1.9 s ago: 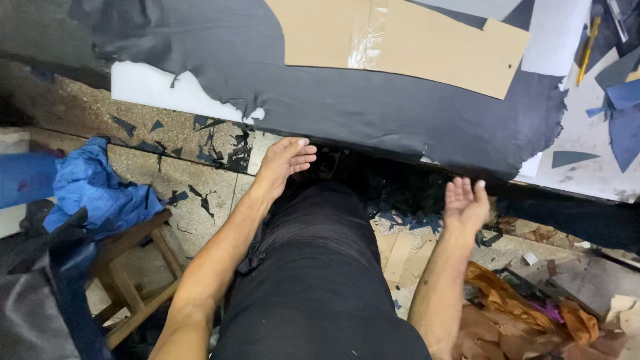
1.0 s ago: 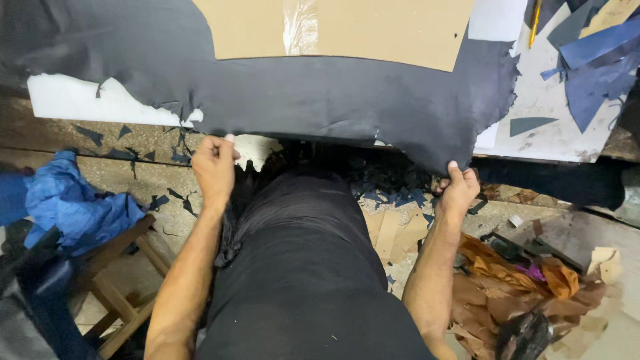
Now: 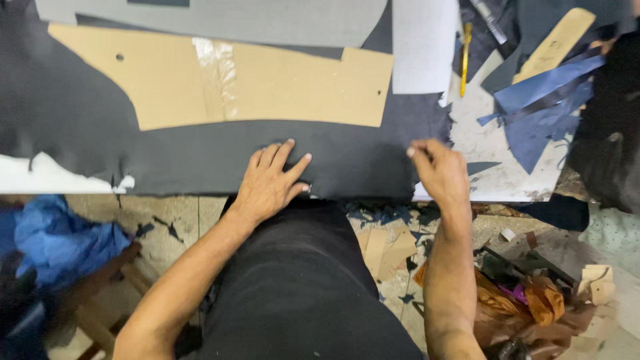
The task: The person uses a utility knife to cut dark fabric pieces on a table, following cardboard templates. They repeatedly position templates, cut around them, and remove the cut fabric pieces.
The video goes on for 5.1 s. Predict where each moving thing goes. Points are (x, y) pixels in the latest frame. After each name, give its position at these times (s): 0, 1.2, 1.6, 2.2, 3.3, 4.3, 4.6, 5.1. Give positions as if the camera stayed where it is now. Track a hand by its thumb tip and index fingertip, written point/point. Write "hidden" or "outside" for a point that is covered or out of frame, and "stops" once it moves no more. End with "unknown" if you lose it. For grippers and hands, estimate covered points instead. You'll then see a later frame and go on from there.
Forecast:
black leather hide: (190, 158) (190, 158) (184, 153) (175, 165) (181, 149) (161, 151) stops
long taped cardboard template: (240, 82) (240, 82) (240, 82) (240, 82) (240, 82) (242, 79) (252, 77) (257, 83)
silver utility knife: (490, 22) hidden (275, 119) (228, 180) (292, 183) (364, 121) (371, 122) (376, 129)
left hand: (311, 187)/(313, 152) (119, 125)/(97, 102) (57, 8)/outside (71, 49)/(46, 11) (137, 117)/(106, 75) (150, 82)/(84, 28) (159, 88)/(89, 31) (161, 89)/(97, 39)

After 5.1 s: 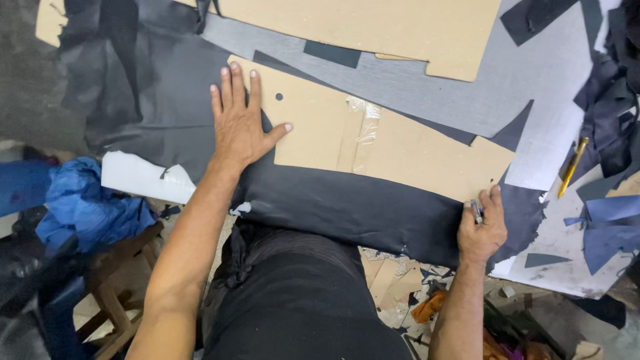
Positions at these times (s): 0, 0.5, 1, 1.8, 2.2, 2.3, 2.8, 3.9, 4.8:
long taped cardboard template: (375, 140) (387, 145) (374, 137) (367, 140) (367, 140) (367, 140) (367, 140) (367, 140) (361, 146)
silver utility knife: (477, 212) (491, 217) (469, 134) (266, 28) (268, 53) (259, 64) (390, 119) (518, 115) (464, 220)
left hand: (291, 128)/(250, 71) (301, 133)/(256, 77) (306, 135)/(265, 78) (310, 142)/(275, 83) (310, 143)/(272, 83) (309, 143)/(271, 82) (303, 147)/(251, 81) (285, 150)/(232, 82) (287, 147)/(238, 80)
right hand: (471, 204)/(484, 193) (478, 208)/(491, 195) (461, 155)/(466, 130) (267, 52)/(250, 45) (284, 57)/(263, 43) (283, 73)/(263, 57) (398, 136)/(386, 112) (513, 131)/(493, 120) (467, 212)/(481, 199)

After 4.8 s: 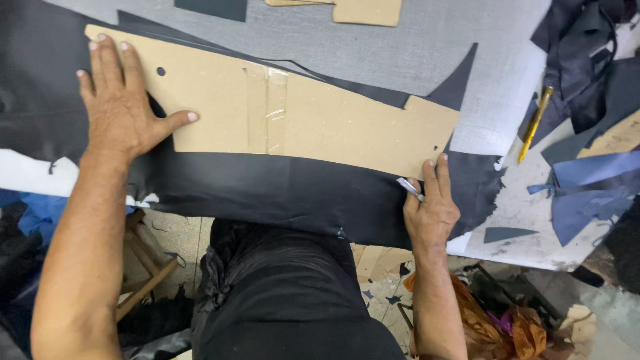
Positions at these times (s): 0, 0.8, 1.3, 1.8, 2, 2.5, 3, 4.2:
long taped cardboard template: (280, 112) (299, 110) (281, 114) (279, 115) (274, 114) (279, 109) stops
silver utility knife: (411, 189) (430, 189) (415, 197) (403, 200) (402, 201) (429, 193) (457, 99) (443, 100)
left hand: (199, 120)/(123, 43) (210, 115)/(139, 39) (202, 120)/(127, 42) (192, 125)/(115, 46) (189, 125)/(112, 45) (203, 114)/(130, 31) (396, 179)/(414, 141) (392, 176)/(424, 131)
right hand: (414, 179)/(428, 163) (426, 179)/(438, 166) (414, 181)/(431, 166) (405, 183)/(422, 169) (403, 182)/(420, 167) (426, 190)/(450, 168) (446, 113)/(431, 102) (467, 103)/(454, 91)

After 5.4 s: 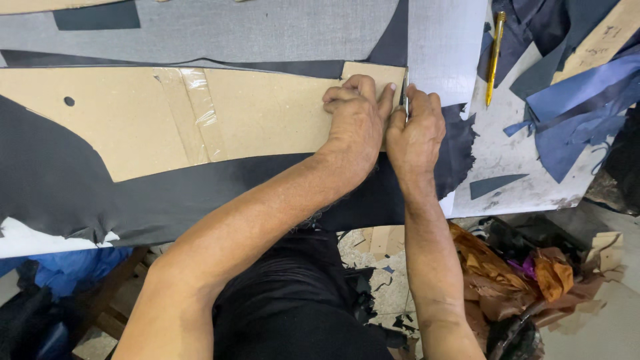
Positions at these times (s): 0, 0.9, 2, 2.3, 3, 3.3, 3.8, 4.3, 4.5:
silver utility knife: (407, 102) (422, 150) (418, 126) (381, 105) (61, 83) (104, 114) (132, 131) (173, 176) (182, 195)
left hand: (353, 137)/(388, 79) (271, 136)/(269, 93) (145, 131)/(89, 82) (110, 103)/(98, 87) (97, 82)/(91, 70) (107, 80)/(101, 71) (103, 73)/(133, 81) (80, 76)/(118, 87) (82, 80)/(123, 81)
right hand: (406, 110)/(411, 88) (403, 158)/(420, 145) (394, 137)/(421, 137) (364, 126)/(378, 95) (76, 103)/(49, 83) (111, 123)/(94, 105) (142, 142)/(127, 125) (173, 184)/(171, 174) (182, 205)/(182, 201)

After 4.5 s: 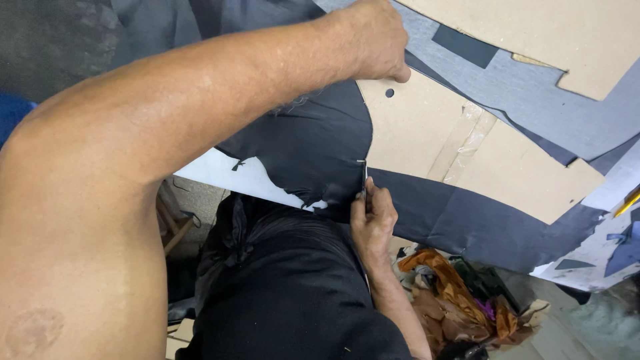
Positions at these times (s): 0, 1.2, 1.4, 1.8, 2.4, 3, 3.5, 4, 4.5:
long taped cardboard template: (472, 148) (472, 148) (472, 148) (479, 155) (546, 14) outside stops
silver utility knife: (366, 185) (436, 181) (510, 209) (534, 232) (543, 198) (619, 192) outside (540, 80) (508, 215)
dark leather panel: hidden hidden hidden hidden (465, 152) (502, 128) outside outside outside
thin dark leather strip: (535, 137) (535, 137) (535, 137) (535, 137) (535, 137) (535, 137) (535, 137) (520, 97) (467, 166)
left hand: (356, 58)/(381, 73) (354, 139)/(400, 90) (351, 138)/(391, 88) (352, 135)/(399, 82) outside (367, 120)/(389, 100) outside outside unknown
right hand: (362, 193)/(365, 191) (438, 198)/(435, 175) (516, 230)/(513, 206) (530, 247)/(541, 230) (524, 195)/(534, 204) outside/(636, 181) outside (555, 89)/(560, 83) (501, 222)/(501, 219)

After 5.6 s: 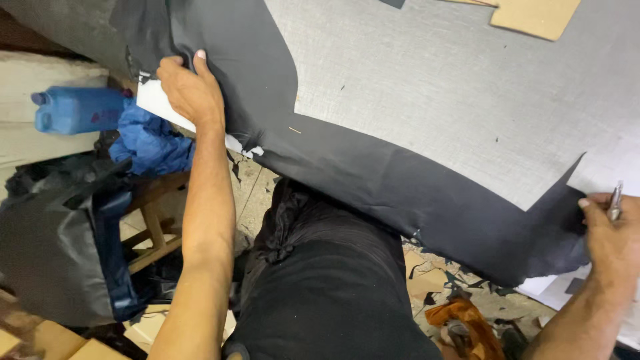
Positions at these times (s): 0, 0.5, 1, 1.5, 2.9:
black leather hide: (300, 140) (299, 118) (299, 95) (318, 99) (306, 127)
silver utility knife: (615, 202) (623, 194) outside outside outside
right hand: (584, 204)/(593, 205) (597, 184)/(600, 190) (625, 189)/outside (574, 175)/(582, 188) outside

